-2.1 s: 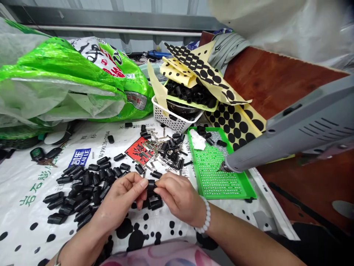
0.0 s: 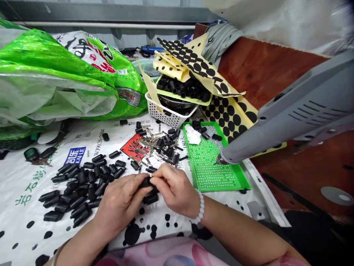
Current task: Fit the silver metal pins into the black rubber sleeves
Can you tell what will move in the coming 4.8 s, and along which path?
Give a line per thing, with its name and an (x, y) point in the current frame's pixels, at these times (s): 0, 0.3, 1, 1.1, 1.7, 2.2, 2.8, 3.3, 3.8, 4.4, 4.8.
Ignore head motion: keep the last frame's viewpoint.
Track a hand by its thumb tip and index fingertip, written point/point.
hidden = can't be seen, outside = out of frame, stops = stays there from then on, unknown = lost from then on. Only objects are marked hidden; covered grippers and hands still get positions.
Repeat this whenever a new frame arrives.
black rubber sleeve: (147, 182) (146, 178) (147, 176) (148, 176) (150, 175) (147, 178) (147, 178) (146, 184) (145, 188) (144, 188) (148, 196)
left hand: (147, 187)/(149, 177) (146, 183)/(149, 173) (142, 189)/(142, 160) (140, 187)/(142, 162) (138, 182)/(138, 178) (140, 177)/(138, 184) (138, 184)/(139, 186) (138, 184)/(134, 193) (139, 187)/(133, 198) (133, 192)/(133, 200) (138, 201)/(140, 201)
right hand: (153, 181)/(153, 187) (149, 185)/(152, 180) (150, 185)/(147, 176) (150, 184)/(148, 175) (154, 179)/(147, 172) (151, 180)/(143, 172) (150, 178)/(146, 174) (150, 188)/(144, 183) (147, 193)/(142, 186) (146, 189)/(144, 188) (161, 165)/(156, 161)

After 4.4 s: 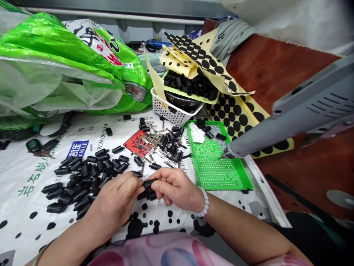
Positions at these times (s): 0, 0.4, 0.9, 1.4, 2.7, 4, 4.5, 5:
black rubber sleeve: (149, 183) (153, 192) (136, 199) (116, 208) hidden hidden hidden hidden
black rubber sleeve: (109, 132) (109, 132) (109, 132) (105, 129) (166, 166) (155, 175) (151, 180) (153, 181)
left hand: (139, 187)/(139, 195) (143, 196)/(145, 196) (140, 208)/(147, 205) (109, 133)/(104, 133) (155, 176)/(156, 165) (149, 177)/(155, 174) (146, 182)/(155, 176) (150, 186)/(158, 177)
right hand: (151, 185)/(149, 184) (167, 162)/(161, 157) (182, 159)/(180, 164) (177, 152)/(175, 155) (171, 169)/(167, 166) (162, 174)/(161, 179) (158, 177)/(158, 180) (158, 177)/(157, 181)

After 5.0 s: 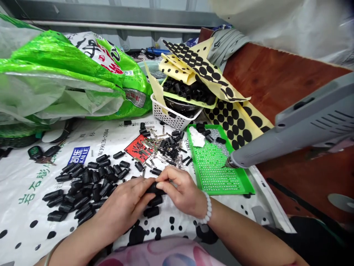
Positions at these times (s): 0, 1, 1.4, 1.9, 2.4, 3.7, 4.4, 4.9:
black rubber sleeve: (154, 188) (154, 182) (157, 184) (158, 180) (159, 176) (158, 176) (158, 180) (155, 182)
left hand: (152, 192)/(159, 183) (151, 186)/(155, 176) (155, 190)/(156, 179) (160, 186)/(161, 176) (156, 186)/(157, 163) (148, 179)/(148, 178) (147, 183)/(150, 185) (145, 181)/(145, 184)
right hand: (160, 182)/(158, 186) (159, 178)/(165, 187) (159, 176)/(167, 189) (166, 170)/(173, 186) (160, 184)/(158, 176) (162, 180)/(157, 173) (160, 177)/(159, 180) (155, 185)/(152, 181)

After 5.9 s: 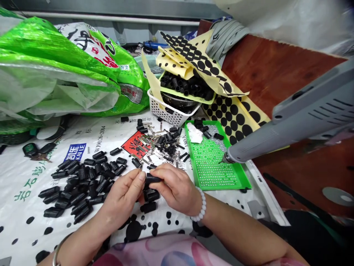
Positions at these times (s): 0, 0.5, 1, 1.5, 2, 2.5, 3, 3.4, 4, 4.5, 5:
black rubber sleeve: (153, 179) (148, 183) (146, 180) (112, 195) (115, 200) (115, 200) hidden hidden hidden hidden hidden
black rubber sleeve: hidden hidden hidden hidden hidden hidden (144, 131) (152, 160) (157, 163) (159, 162) (159, 166)
silver metal pin with spring: hidden hidden hidden hidden hidden hidden (162, 158) (164, 157) (158, 162) (153, 166) hidden
left hand: (146, 173)/(141, 191) (140, 182)/(140, 192) (135, 177)/(134, 189) (103, 192)/(92, 206) (105, 174)/(94, 187) (116, 158)/(110, 163) (145, 132)/(144, 132) (150, 163)/(151, 155) (154, 169)/(156, 160) (151, 170)/(150, 159) (150, 168)/(151, 165)
right hand: (152, 185)/(149, 176) (150, 182)/(147, 183) (160, 168)/(154, 161) (174, 158)/(173, 164) (175, 159)/(170, 165) (170, 161)/(167, 164) (171, 157)/(164, 158) (171, 159)/(167, 157) (163, 169)/(161, 159) (161, 168)/(159, 159) (162, 168)/(157, 163)

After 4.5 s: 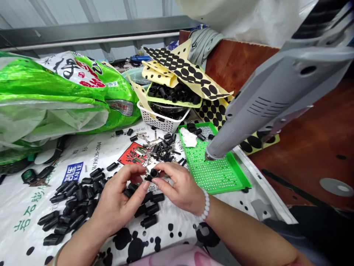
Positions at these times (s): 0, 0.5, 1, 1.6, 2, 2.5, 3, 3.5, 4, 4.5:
black rubber sleeve: (154, 173) (155, 177) (149, 182) (148, 186) (136, 203) (132, 207) hidden hidden hidden hidden
black rubber sleeve: (119, 132) (119, 132) (119, 132) (119, 132) (119, 132) (119, 132) (121, 134) (150, 181) (143, 196) (140, 201)
silver metal pin with spring: hidden hidden hidden hidden hidden hidden (161, 157) (158, 178) (149, 193) hidden
left hand: (146, 183)/(145, 171) (145, 181)/(146, 177) (140, 179)/(138, 193) (140, 183)/(138, 194) (130, 197)/(125, 210) (115, 156)/(114, 155) (126, 138)/(123, 136) (148, 183)/(147, 177) (140, 196)/(141, 193) (139, 208)/(140, 198)
right hand: (156, 180)/(153, 171) (157, 180)/(151, 175) (153, 186)/(145, 178) (150, 188)/(143, 185) (167, 166)/(163, 163) (177, 158)/(175, 166) (169, 161)/(162, 160) (163, 181)/(157, 179) (152, 194)/(150, 198) (148, 198)/(152, 208)

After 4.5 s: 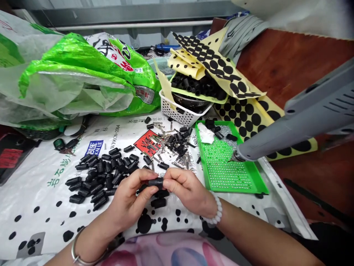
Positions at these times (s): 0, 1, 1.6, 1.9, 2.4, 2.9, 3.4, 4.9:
black rubber sleeve: (148, 120) (148, 120) (146, 119) (158, 152) (167, 162) (165, 166) (163, 167) (161, 181)
silver metal pin with spring: hidden hidden (180, 143) (176, 149) (176, 160) hidden hidden hidden
left hand: (153, 188)/(155, 179) (132, 158)/(134, 149) (148, 124)/(144, 121) (155, 159)/(156, 149) (160, 169)/(161, 161) (158, 172)/(161, 166) (155, 173)/(161, 167) (152, 186)/(158, 181)
right hand: (164, 180)/(167, 189) (189, 151)/(184, 159) (188, 147)/(180, 144) (183, 153)/(179, 151) (179, 162)/(173, 159) (175, 165)/(172, 166) (168, 168)/(169, 176) (168, 174)/(166, 184)

